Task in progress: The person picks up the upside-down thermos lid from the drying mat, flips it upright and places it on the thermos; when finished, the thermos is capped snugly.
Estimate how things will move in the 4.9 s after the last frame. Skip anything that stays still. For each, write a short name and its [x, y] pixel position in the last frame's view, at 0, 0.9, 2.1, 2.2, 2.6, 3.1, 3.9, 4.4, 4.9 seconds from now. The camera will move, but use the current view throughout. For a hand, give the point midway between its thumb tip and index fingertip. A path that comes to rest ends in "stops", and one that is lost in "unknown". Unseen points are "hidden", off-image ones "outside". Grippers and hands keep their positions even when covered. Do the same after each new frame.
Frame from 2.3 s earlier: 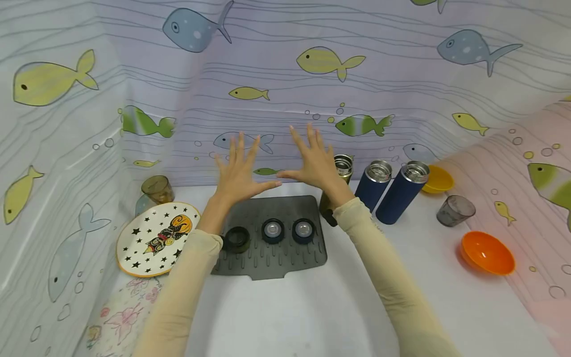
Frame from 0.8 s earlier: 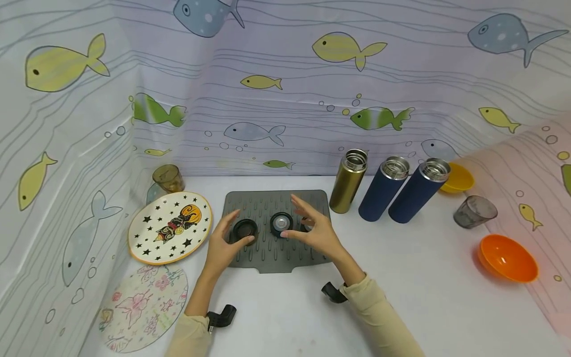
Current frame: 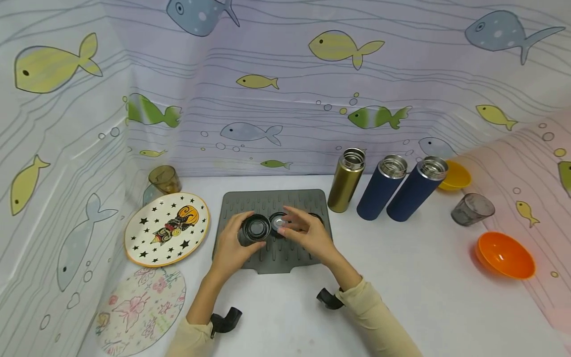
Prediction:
gold thermos lid: [255, 229] [289, 221] [334, 169] [340, 169] [375, 192] [384, 192] stops
gold thermos: [345, 180] [345, 180] [349, 178] [352, 184] [360, 222] [364, 220] stops
left hand: [253, 230] [273, 225] [328, 170] [333, 170] [366, 194] [375, 192] stops
right hand: [276, 220] [290, 230] [346, 170] [347, 174] [358, 209] stops

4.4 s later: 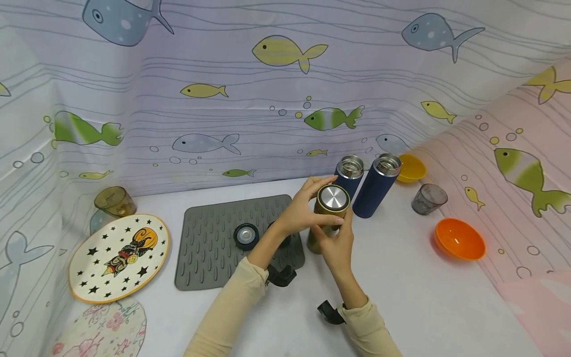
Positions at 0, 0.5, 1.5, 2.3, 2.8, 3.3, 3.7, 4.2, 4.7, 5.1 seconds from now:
gold thermos lid: [333, 201] [333, 201] [332, 200] [332, 201] [332, 202] [332, 202] [323, 186] [312, 155] stops
gold thermos: [322, 227] [322, 227] [322, 227] [322, 227] [322, 227] [323, 227] [317, 212] [307, 181] stops
left hand: [333, 197] [334, 198] [334, 196] [334, 195] [333, 198] [335, 198] [301, 190] [242, 226] [245, 234] [259, 243]
right hand: [320, 214] [319, 214] [319, 214] [318, 214] [318, 214] [319, 214] [311, 197] [304, 165] [273, 214] [260, 240]

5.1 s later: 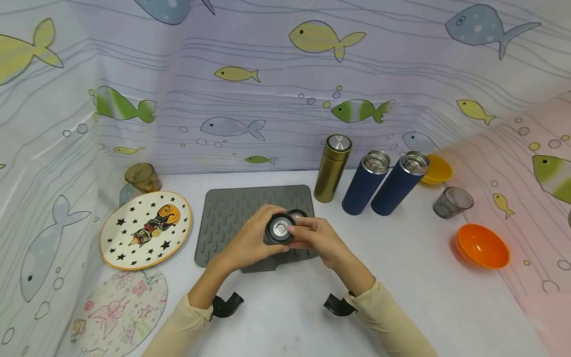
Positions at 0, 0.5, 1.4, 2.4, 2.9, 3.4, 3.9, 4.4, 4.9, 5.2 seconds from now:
navy lid with dark top: [280, 229] [297, 224] [332, 183] [367, 196] stops
navy thermos: [365, 183] [365, 183] [367, 184] [353, 222] stops
left hand: [282, 230] [287, 225] [330, 184] [363, 197] stops
right hand: [282, 226] [298, 227] [368, 172] [347, 208] stops

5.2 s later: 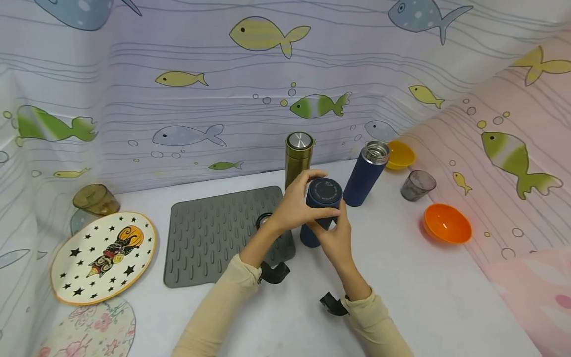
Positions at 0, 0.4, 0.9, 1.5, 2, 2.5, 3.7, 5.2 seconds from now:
navy lid with dark top: [324, 193] [322, 197] [330, 155] [333, 144] stops
navy thermos: [315, 222] [313, 223] [323, 182] [322, 169] stops
navy lid with silver top: [264, 221] [264, 221] [264, 221] [264, 225] [263, 234] [270, 234] [302, 181] [324, 196]
navy thermos: [366, 174] [366, 174] [366, 174] [366, 174] [366, 174] [366, 174] [363, 176] [317, 224]
left hand: [325, 192] [324, 197] [277, 200] [263, 227] [264, 235] [263, 232] [307, 178] [327, 192]
right hand: [312, 205] [311, 209] [319, 171] [323, 172] [271, 234] [276, 238] [361, 162] [314, 210]

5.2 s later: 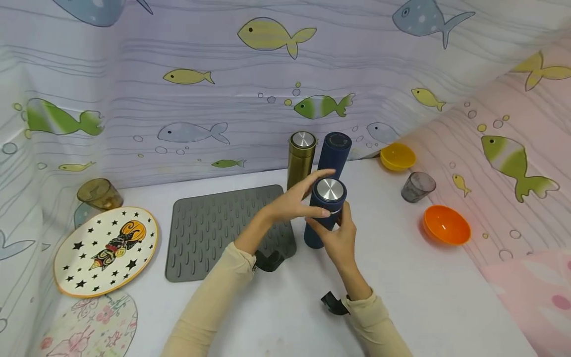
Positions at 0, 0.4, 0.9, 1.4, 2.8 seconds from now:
left hand: [331, 191] [334, 190] [327, 188] [329, 192] [332, 203]

